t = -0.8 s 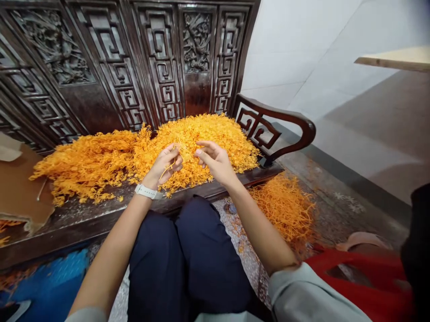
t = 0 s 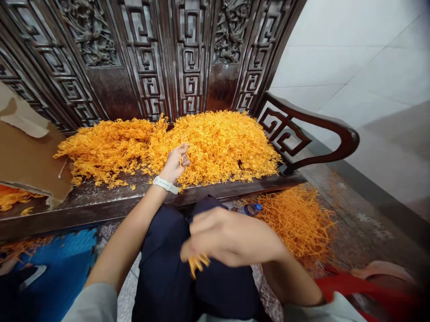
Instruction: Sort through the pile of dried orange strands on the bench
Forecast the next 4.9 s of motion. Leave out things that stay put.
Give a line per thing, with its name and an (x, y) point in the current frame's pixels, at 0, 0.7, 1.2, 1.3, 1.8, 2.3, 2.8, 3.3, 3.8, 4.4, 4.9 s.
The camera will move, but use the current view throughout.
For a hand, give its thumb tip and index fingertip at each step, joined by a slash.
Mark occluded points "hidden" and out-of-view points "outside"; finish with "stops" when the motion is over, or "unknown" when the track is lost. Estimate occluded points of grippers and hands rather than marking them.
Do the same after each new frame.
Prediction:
thin branched orange sprig: (183, 157) (200, 156) (186, 151) (185, 151) (207, 149) (221, 160) (228, 161) (250, 174) (227, 166) (190, 161) (182, 161)
left hand: (191, 144)/(186, 145) (204, 160)/(201, 152) (195, 151)/(190, 144) (195, 148)/(190, 144) (214, 151)/(208, 156) (230, 160)/(220, 163) (227, 152)/(222, 159) (244, 179)/(236, 184) (230, 153)/(231, 159) (194, 139)/(189, 139) (176, 138)/(180, 142)
right hand: (200, 243)/(194, 261) (205, 153)/(207, 160) (234, 292)/(243, 300) outside (222, 147)/(220, 149) (232, 167)/(229, 167) (252, 176)/(247, 178) (296, 181)/(295, 185) (253, 169)/(248, 169) (199, 168)/(201, 169) (200, 171)/(202, 172)

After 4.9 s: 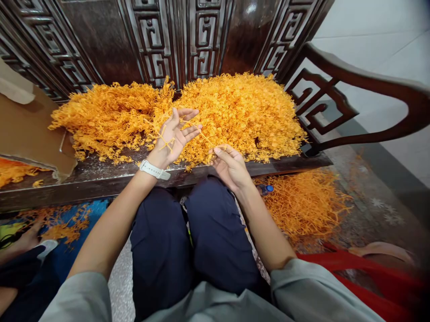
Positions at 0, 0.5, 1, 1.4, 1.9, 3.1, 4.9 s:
thin branched orange sprig: (191, 136) (155, 128) (145, 131) (169, 145) (192, 161) hidden hidden
left hand: (185, 105)/(190, 112) (163, 118)/(156, 112) (162, 124)/(155, 119) (177, 118)/(191, 123) (197, 174)/(208, 146) (147, 134)/(144, 132) (123, 102)/(123, 111)
right hand: (214, 149)/(216, 150) (204, 180)/(204, 174) (270, 85)/(253, 97) (208, 142)/(208, 135) (222, 147)/(216, 145) (207, 188)/(215, 198) unknown

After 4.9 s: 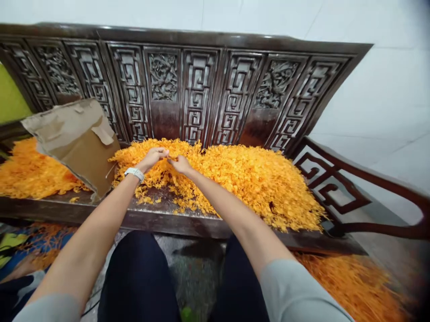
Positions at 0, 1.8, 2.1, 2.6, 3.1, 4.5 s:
bushy orange sprig: hidden hidden hidden (171, 181) (184, 173) (209, 170)
left hand: (170, 150)/(167, 155) (161, 168)/(168, 163) (162, 173)/(166, 168) (169, 181)/(166, 168) (170, 175)/(163, 164) (179, 174)/(171, 154)

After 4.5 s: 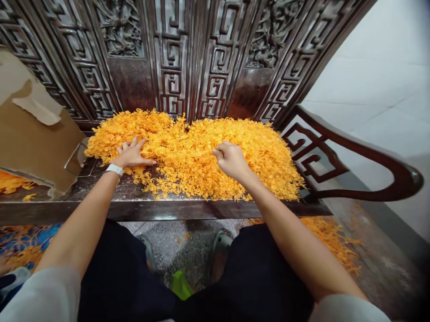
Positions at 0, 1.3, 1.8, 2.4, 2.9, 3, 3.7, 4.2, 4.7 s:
bushy orange sprig: (188, 156) (235, 147) (246, 151) (262, 153) (213, 167) (207, 167) (200, 163) (190, 166) (168, 174)
left hand: (156, 162)/(146, 139) (164, 149)/(157, 134) (157, 144)/(157, 143) (174, 145)/(170, 127) (205, 161)/(203, 167) (198, 163)/(198, 166) (188, 158)/(187, 164) (179, 158)/(179, 162) (175, 147)/(163, 159)
right hand: (213, 151)/(220, 158) (271, 133)/(274, 144) (292, 131)/(285, 144) (300, 124)/(280, 132) (227, 158)/(225, 161) (225, 160)/(224, 164) (218, 143)/(232, 153) (243, 125)/(249, 143) (233, 165)/(236, 169)

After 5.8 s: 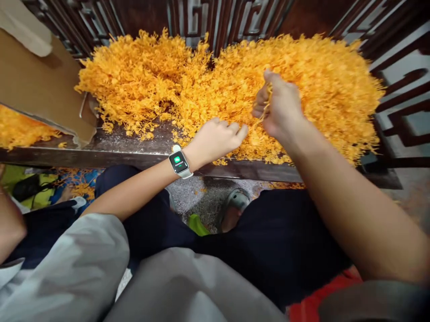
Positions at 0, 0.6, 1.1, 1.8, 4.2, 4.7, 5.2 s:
bushy orange sprig: (252, 130) (168, 116) (214, 65) (221, 77) outside outside outside
left hand: (235, 133)/(243, 133) (178, 74)/(173, 90) (215, 72)/(216, 80) (235, 67)/(239, 56) outside outside unknown
right hand: (273, 58)/(269, 92) (292, 104)/(325, 121) unknown

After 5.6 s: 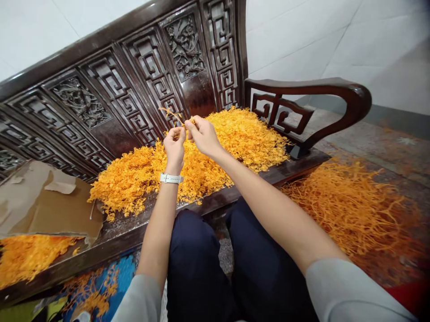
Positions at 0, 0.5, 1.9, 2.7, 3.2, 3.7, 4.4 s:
bushy orange sprig: (175, 121) (168, 142) (157, 140) (183, 143) (149, 128) (159, 130) (152, 135)
left hand: (186, 128)/(185, 131) (163, 139)/(170, 141) (150, 141)/(151, 144) (185, 138)/(185, 144) (152, 129)/(154, 137) (154, 132)/(159, 137) (147, 141)/(150, 142)
right hand: (186, 121)/(188, 131) (186, 127)/(182, 108) (198, 129)/(196, 134) (197, 117)/(194, 128) (212, 115)/(215, 113) (195, 113)/(194, 132) (185, 111)/(195, 131)

